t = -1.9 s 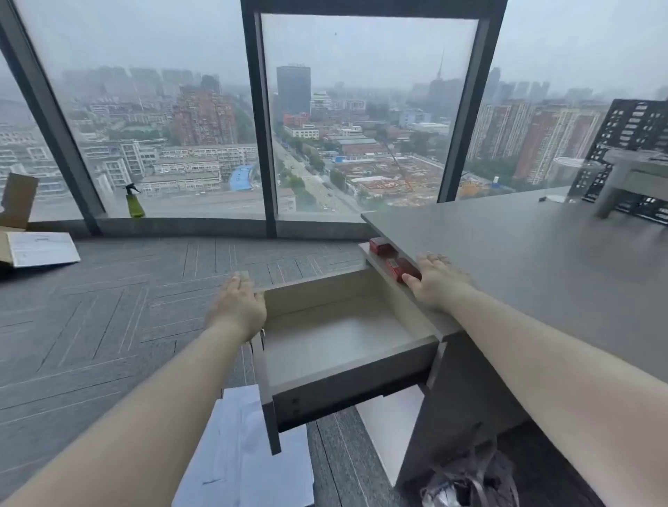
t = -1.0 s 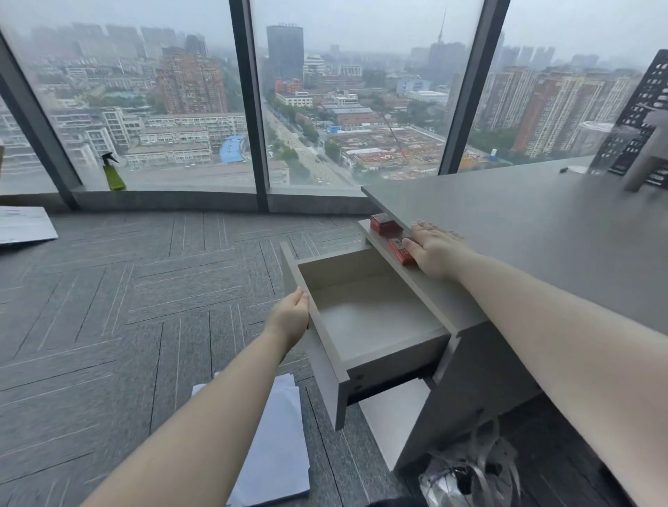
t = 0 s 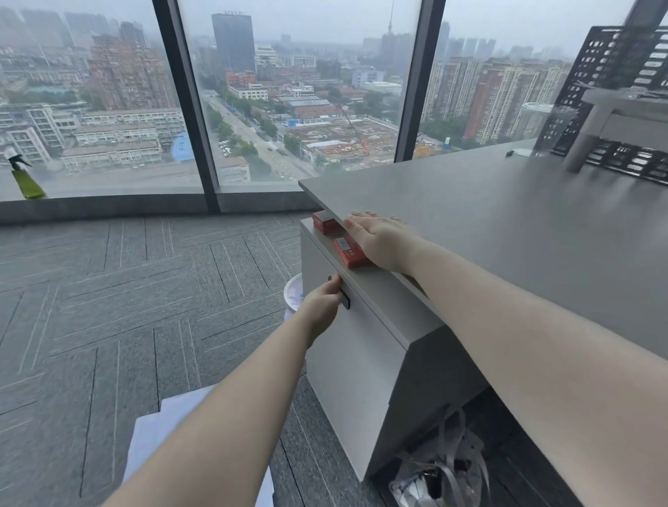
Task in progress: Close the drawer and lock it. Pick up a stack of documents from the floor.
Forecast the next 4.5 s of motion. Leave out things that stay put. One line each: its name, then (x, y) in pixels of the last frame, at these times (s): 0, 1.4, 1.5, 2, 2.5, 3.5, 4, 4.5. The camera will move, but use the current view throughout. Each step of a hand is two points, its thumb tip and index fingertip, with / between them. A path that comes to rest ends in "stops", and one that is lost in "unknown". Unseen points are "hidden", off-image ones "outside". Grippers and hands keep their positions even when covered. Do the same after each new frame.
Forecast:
stack of white documents: (167, 423) (167, 423) (167, 423) (167, 423) (167, 423) (200, 461) (199, 465) (206, 462)
left hand: (341, 296)/(343, 276) (324, 281)/(322, 291) (325, 280)/(321, 291) (314, 280)/(306, 270) (178, 322)/(177, 322) (164, 454)/(126, 455) (167, 454)/(125, 477) (185, 461)/(182, 459)
right hand: (346, 221)/(346, 212) (338, 221)/(340, 212) (338, 221)/(339, 213) (337, 226)/(341, 209) (232, 281)/(247, 270) (224, 426)/(249, 399) (228, 434)/(257, 424) (214, 445)/(242, 430)

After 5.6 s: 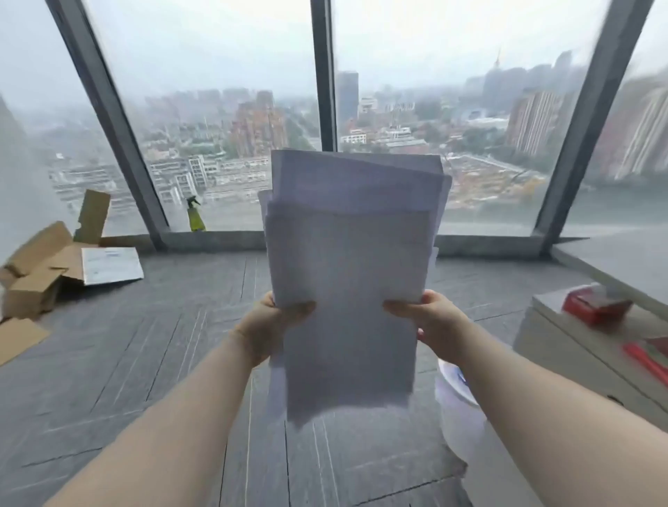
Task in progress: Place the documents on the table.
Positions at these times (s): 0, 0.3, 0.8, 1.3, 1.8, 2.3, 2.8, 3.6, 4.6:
stack of white documents: (352, 284) (600, 85) hidden hidden hidden hidden hidden hidden outside
left hand: (314, 312)/(321, 308) (402, 198)/(415, 184) unknown
right hand: (383, 313)/(379, 302) (533, 206)/(521, 190) unknown

